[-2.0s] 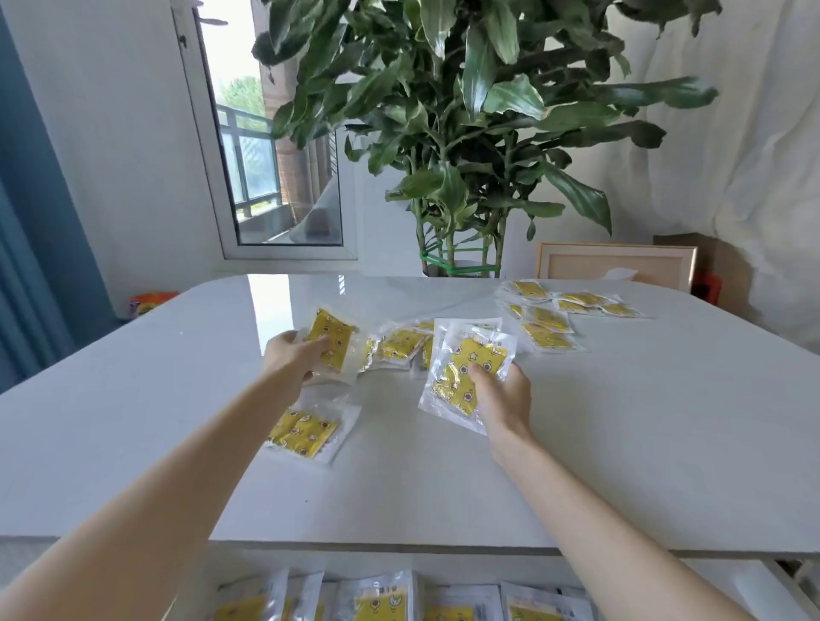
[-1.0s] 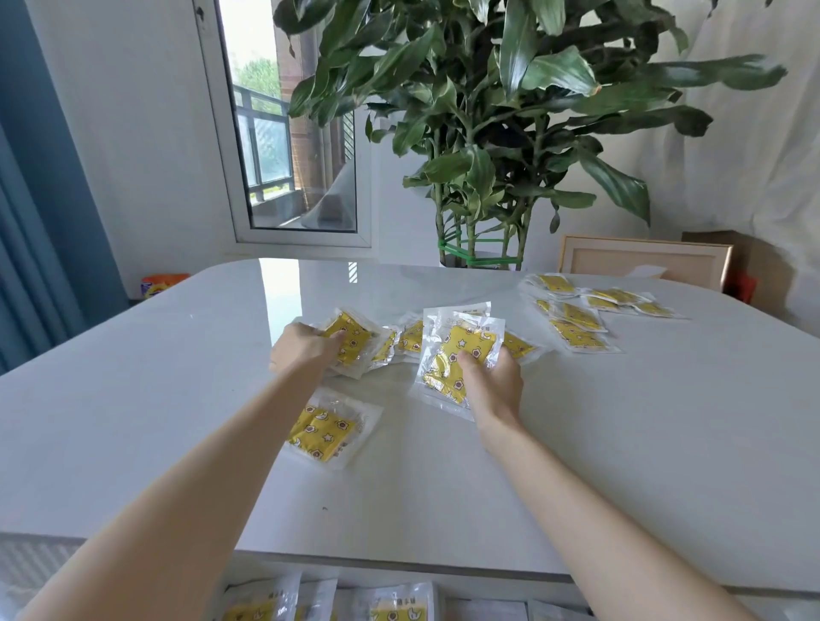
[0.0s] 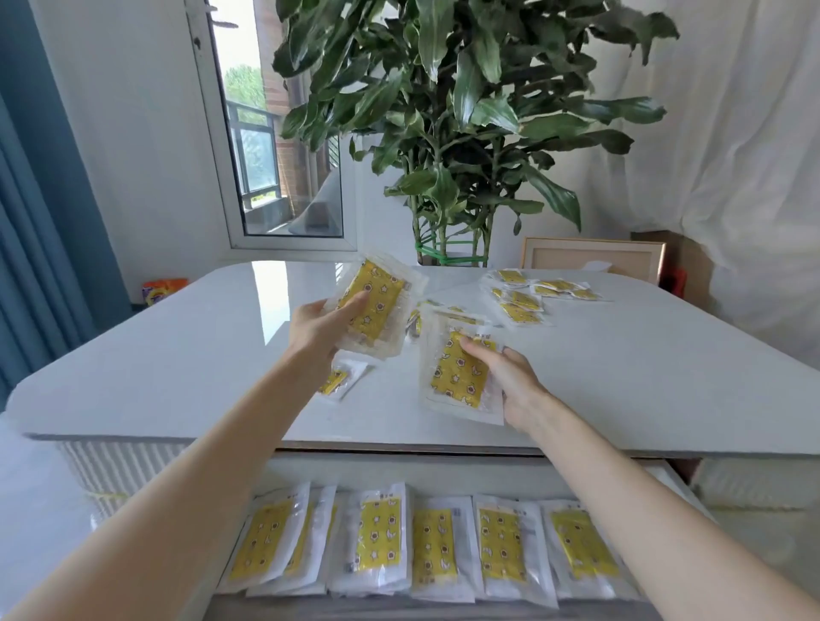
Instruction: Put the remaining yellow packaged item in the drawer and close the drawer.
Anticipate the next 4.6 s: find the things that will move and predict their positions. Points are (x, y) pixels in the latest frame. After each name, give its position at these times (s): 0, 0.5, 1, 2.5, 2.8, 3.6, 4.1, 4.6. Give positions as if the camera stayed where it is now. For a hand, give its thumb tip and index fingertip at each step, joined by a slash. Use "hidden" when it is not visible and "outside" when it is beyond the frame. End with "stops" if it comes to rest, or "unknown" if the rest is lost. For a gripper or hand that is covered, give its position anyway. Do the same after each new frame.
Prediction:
yellow packet in clear wrapper: (374, 302) (356, 413) (328, 507) (445, 496) (478, 491) (498, 525) (512, 532) (454, 529)
bunch of yellow packets: (461, 369) (485, 498) (471, 551) (519, 566) (519, 566) (573, 530) (561, 534) (519, 530)
left hand: (371, 295)/(366, 306) (344, 427)/(351, 432) (319, 517)/(316, 517) (440, 503)/(440, 507) (482, 492)/(482, 505) (482, 541)/(475, 514) (518, 575)/(519, 501) (525, 534)/(521, 491)
right hand: (452, 343)/(466, 350) (457, 458)/(452, 467) (461, 520)/(467, 525) (487, 489)/(491, 508) (487, 513)/(498, 512) (611, 520)/(610, 520) (583, 579)/(548, 503) (571, 515)/(558, 492)

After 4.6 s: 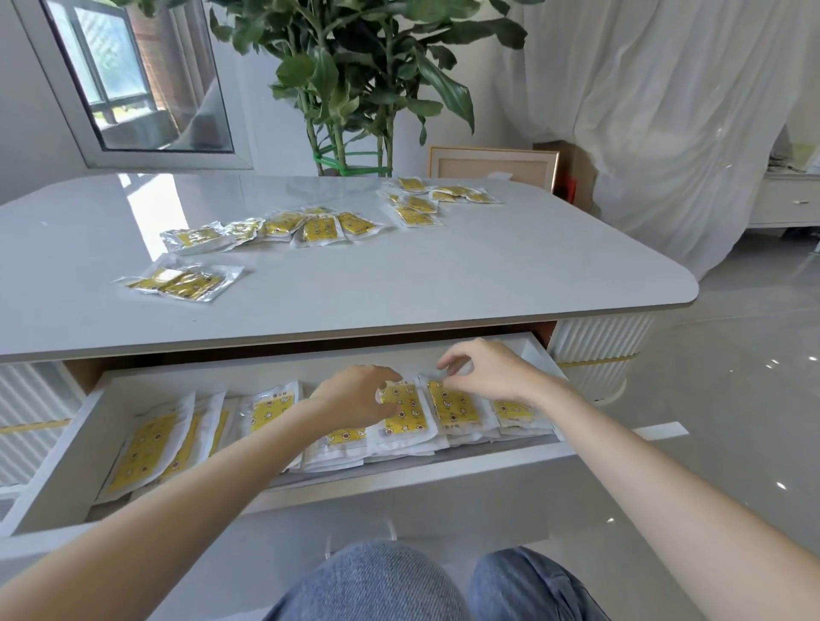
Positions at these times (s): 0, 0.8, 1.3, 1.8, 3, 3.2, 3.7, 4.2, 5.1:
yellow packet in clear wrapper: (182, 282) (182, 282) (182, 282) (182, 282) (198, 335) (176, 338) (140, 326) (135, 327) (123, 445)
yellow packet in clear wrapper: (320, 229) (320, 229) (320, 229) (317, 236) (321, 269) (271, 236) (228, 268) (232, 269) (274, 382)
yellow packet in clear wrapper: (193, 237) (193, 237) (193, 237) (192, 237) (214, 269) (214, 269) (218, 280) (214, 281) (248, 413)
left hand: (402, 402)/(404, 370) (211, 278)/(196, 249) (231, 242)/(214, 223) (236, 242)/(234, 234) (214, 314)/(167, 283) (185, 318)/(146, 282) (157, 313)/(104, 316) (135, 305)/(101, 282) (82, 447)/(89, 435)
right hand: (442, 380)/(434, 365) (331, 284)/(326, 269) (299, 249)/(306, 223) (297, 243)/(307, 233) (302, 276)/(341, 238) (257, 238)/(274, 235) (214, 262)/(260, 244) (209, 261)/(251, 234) (260, 382)/(266, 383)

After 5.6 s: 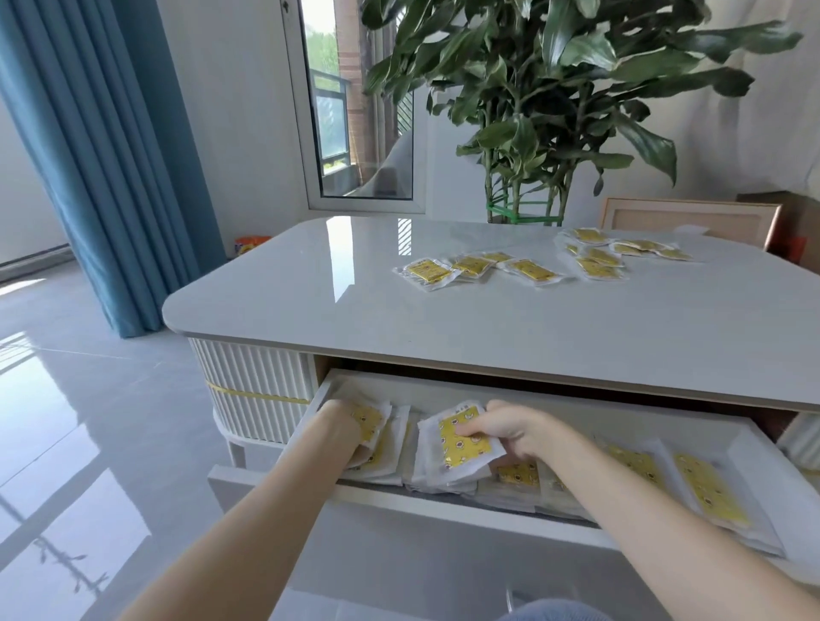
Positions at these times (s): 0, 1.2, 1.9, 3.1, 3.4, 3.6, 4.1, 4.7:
yellow packet in clear wrapper: (366, 426) (362, 447) (361, 434) stops
yellow packet in clear wrapper: (463, 439) (449, 437) (550, 454) (510, 455) stops
yellow packet in clear wrapper: (448, 455) (443, 447) (428, 442) stops
yellow packet in clear wrapper: (428, 271) (428, 271) (428, 271) (428, 271) (428, 271) (428, 271) (434, 273) (435, 288)
yellow packet in clear wrapper: (470, 266) (470, 266) (470, 266) (470, 266) (470, 266) (470, 266) (460, 269) (501, 290)
left hand: (353, 420)/(353, 436) (386, 446)/(391, 420) (473, 438)/(486, 425) (501, 331)/(506, 317) (458, 298)/(453, 273) (446, 278)/(442, 258) (430, 267)/(433, 250) (442, 291)/(436, 261)
right hand: (456, 441)/(463, 435) (444, 424)/(452, 421) (563, 445)/(566, 444) (592, 326)/(583, 320) (534, 309)/(528, 296) (507, 295)/(501, 280) (464, 267)/(458, 256) (485, 302)/(492, 294)

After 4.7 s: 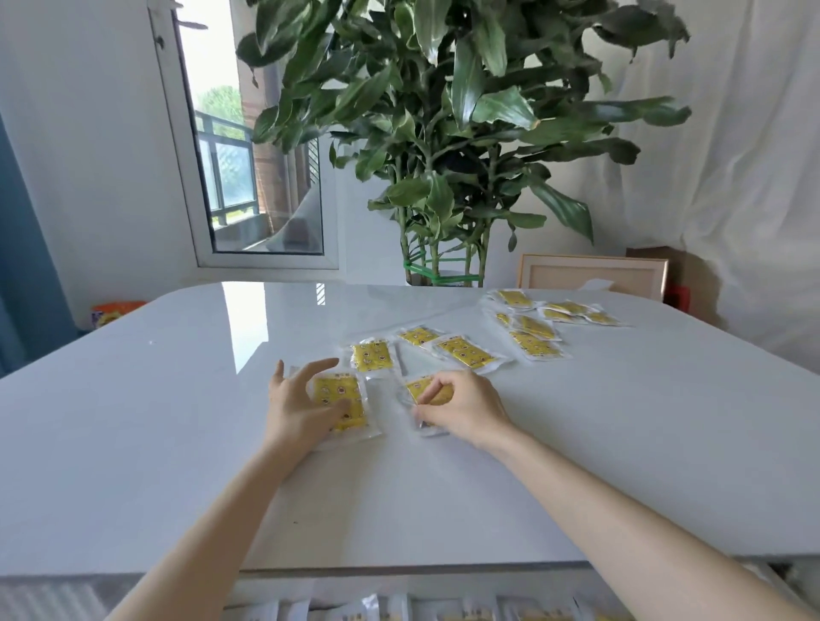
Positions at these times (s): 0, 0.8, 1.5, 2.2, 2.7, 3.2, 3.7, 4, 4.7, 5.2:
yellow packet in clear wrapper: (340, 401) (397, 371) (401, 398) (419, 503) outside outside outside outside outside outside
yellow packet in clear wrapper: (430, 393) (457, 349) (478, 393) (569, 515) outside outside outside outside outside outside
yellow packet in clear wrapper: (465, 352) (464, 364) (484, 409) (561, 558) outside outside outside outside hidden hidden
left hand: (350, 405)/(340, 360) (398, 358)/(388, 357) (411, 380)/(394, 378) (427, 485)/(371, 440) outside outside outside outside/(556, 619) outside outside/(639, 593)
right hand: (411, 415)/(419, 402) (453, 343)/(470, 347) (470, 391)/(493, 381) (552, 497)/(569, 487) outside outside/(671, 616) outside/(756, 616) outside/(651, 618) outside outside/(733, 616)

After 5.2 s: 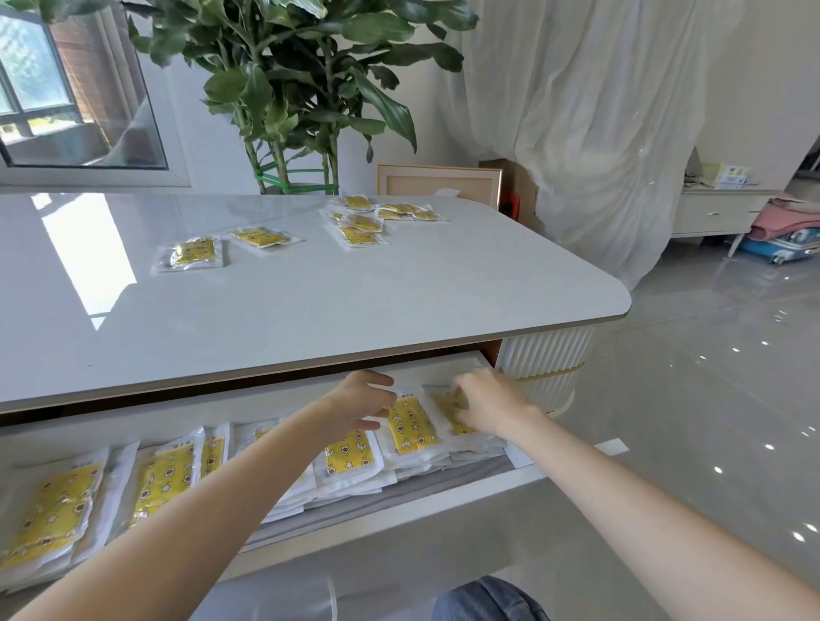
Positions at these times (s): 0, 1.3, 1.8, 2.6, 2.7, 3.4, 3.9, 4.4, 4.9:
yellow packet in clear wrapper: (193, 252) (193, 252) (195, 250) (178, 281) (174, 288) (149, 301) (137, 341) (63, 480) (59, 503)
yellow packet in clear wrapper: (261, 237) (261, 237) (255, 235) (242, 278) (243, 285) (256, 289) (230, 309) (210, 438) (196, 468)
left hand: (393, 397)/(394, 383) (192, 294)/(193, 276) (208, 251)/(203, 231) (187, 286)/(181, 266) (185, 297)/(175, 274) (165, 313)/(138, 267) (112, 348)/(107, 302) (29, 502)/(59, 470) outside/(63, 491)
right hand: (463, 406)/(454, 388) (315, 299)/(305, 286) (258, 252)/(261, 232) (237, 273)/(245, 286) (235, 281)/(247, 293) (226, 306)/(264, 285) (199, 322)/(247, 291) (197, 445)/(213, 430) (199, 478)/(198, 466)

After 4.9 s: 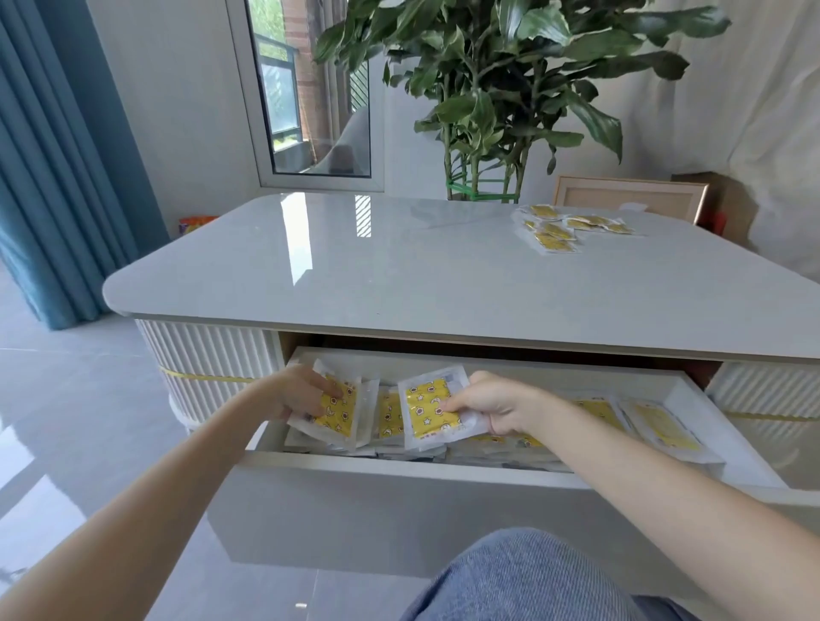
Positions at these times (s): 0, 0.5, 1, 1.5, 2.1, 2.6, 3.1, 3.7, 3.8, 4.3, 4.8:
yellow packet in clear wrapper: (432, 407) (397, 403) (387, 411) (387, 410) (387, 410) (387, 410) hidden hidden hidden hidden hidden
yellow packet in clear wrapper: (552, 242) (552, 242) (552, 242) (552, 242) (552, 242) (552, 242) (545, 240) (553, 258) (559, 263) (569, 265) (569, 265)
yellow packet in clear wrapper: (556, 230) (556, 230) (556, 230) (556, 230) (556, 230) (556, 230) (555, 227) (540, 236) (538, 240) (537, 244) (552, 237)
yellow packet in clear wrapper: (530, 225) (530, 225) (530, 225) (530, 225) (530, 225) (530, 225) (530, 225) (508, 246) (509, 254) (506, 255) (514, 254)
left hand: (317, 415)/(347, 398) (316, 415)/(343, 377) (339, 452)/(365, 386) (374, 387)/(379, 361) (477, 281)/(481, 264) (512, 258)/(510, 236) (509, 239)/(510, 220) (505, 225)/(492, 215) (514, 232)/(494, 220) (518, 241)/(499, 223) (509, 244)/(493, 235)
right hand: (439, 415)/(434, 406) (405, 411)/(410, 398) (414, 421)/(407, 392) (436, 370)/(422, 367) (564, 292)/(554, 279) (572, 255)/(575, 241) (532, 242)/(545, 221) (551, 239)/(531, 248) (560, 231)/(540, 248) (521, 245)/(552, 242) (555, 231)/(567, 232)

